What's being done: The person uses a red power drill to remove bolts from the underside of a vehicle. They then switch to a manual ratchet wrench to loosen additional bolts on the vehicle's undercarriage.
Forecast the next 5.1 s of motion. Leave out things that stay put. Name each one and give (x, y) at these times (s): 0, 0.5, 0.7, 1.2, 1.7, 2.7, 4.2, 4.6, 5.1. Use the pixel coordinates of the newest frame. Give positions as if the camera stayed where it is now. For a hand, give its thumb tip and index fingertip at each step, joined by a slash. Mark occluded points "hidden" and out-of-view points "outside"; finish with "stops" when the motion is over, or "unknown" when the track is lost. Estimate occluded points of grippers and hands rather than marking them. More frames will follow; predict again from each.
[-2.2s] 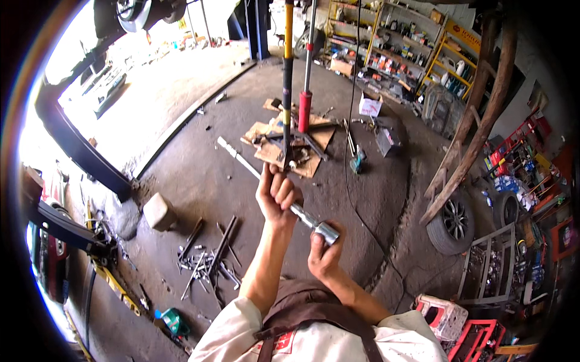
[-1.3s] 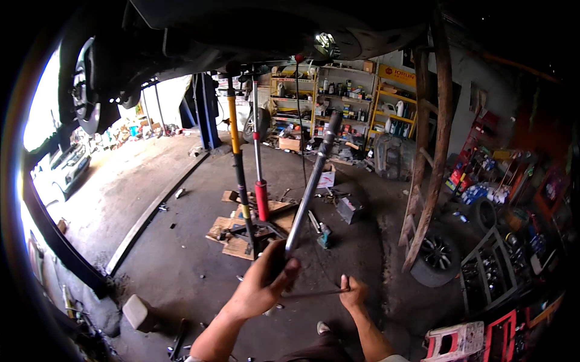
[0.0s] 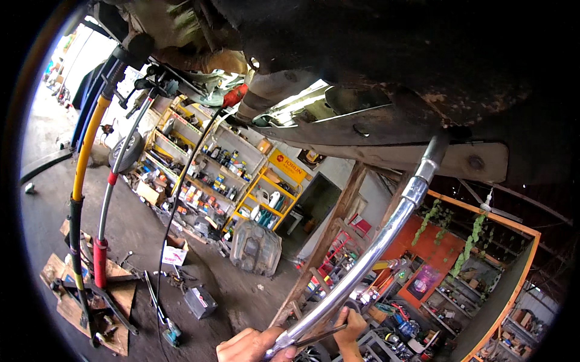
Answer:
long chrome socket wrench with extension bar: (355, 276) (308, 252) (327, 254) (335, 254) (329, 244) (332, 236) (321, 234) (320, 226) (297, 213)
left hand: (292, 349)/(283, 331) (263, 300)/(257, 290) (273, 294)/(269, 283) (283, 291)/(279, 278) (283, 282)/(283, 276) (290, 268)/(290, 261) (294, 254)/(295, 249) (289, 257)/(277, 252) (282, 242)/(268, 242)
right hand: (345, 308)/(345, 316) (339, 310)/(340, 319) (349, 310)/(350, 320) (367, 309)/(368, 319) (373, 310)/(374, 321) (370, 300)/(372, 310) (364, 315)/(372, 314) (370, 324)/(378, 321) (365, 324)/(374, 322)

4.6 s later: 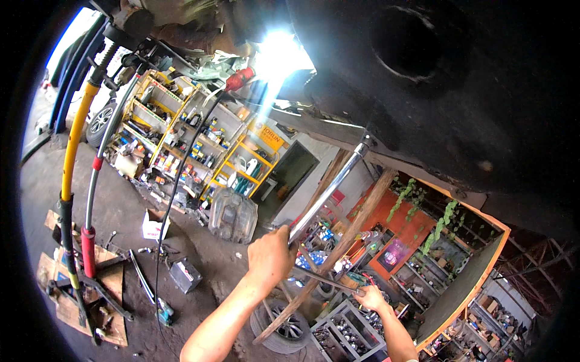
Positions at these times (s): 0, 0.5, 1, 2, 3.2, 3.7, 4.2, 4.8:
long chrome socket wrench with extension bar: (314, 209) (294, 198) (308, 206) (312, 214) (282, 177) (299, 182) (303, 202) (295, 215)
left hand: (295, 244)/(284, 239) (290, 231)/(275, 230) (292, 232)/(279, 230) (307, 234)/(298, 241) (292, 218)/(271, 243) (297, 219)/(272, 237) (290, 216)/(276, 241) (271, 238)/(259, 261)
right hand: (353, 296)/(359, 293) (348, 296)/(356, 294) (357, 309)/(363, 311) outside (321, 245)/(323, 250) (350, 289)/(351, 288) outside outside

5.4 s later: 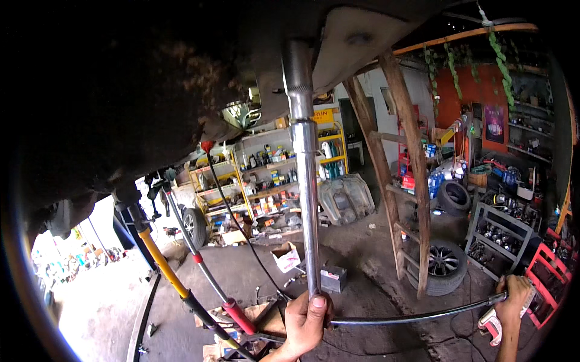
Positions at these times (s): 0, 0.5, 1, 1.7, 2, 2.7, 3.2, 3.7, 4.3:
long chrome socket wrench with extension bar: (310, 231) (326, 224) (341, 221) (337, 195) (345, 196) (354, 181) (347, 190) (463, 154) (549, 160)
left hand: (316, 296)/(326, 310) (323, 288)/(332, 304) (328, 281)/(334, 302) (334, 253)/(331, 270) (338, 261)/(327, 271) (348, 240)/(352, 261) (334, 249)/(343, 279) (365, 249)/(362, 254) (384, 276)/(399, 273)
right hand: (507, 281)/(509, 287) (511, 282)/(513, 290) (520, 290)/(521, 300) (482, 242)/(487, 246) (417, 209)/(423, 210) (493, 211)/(497, 216) (522, 251)/(525, 255) (488, 215)/(495, 220) (556, 254)/(558, 257)

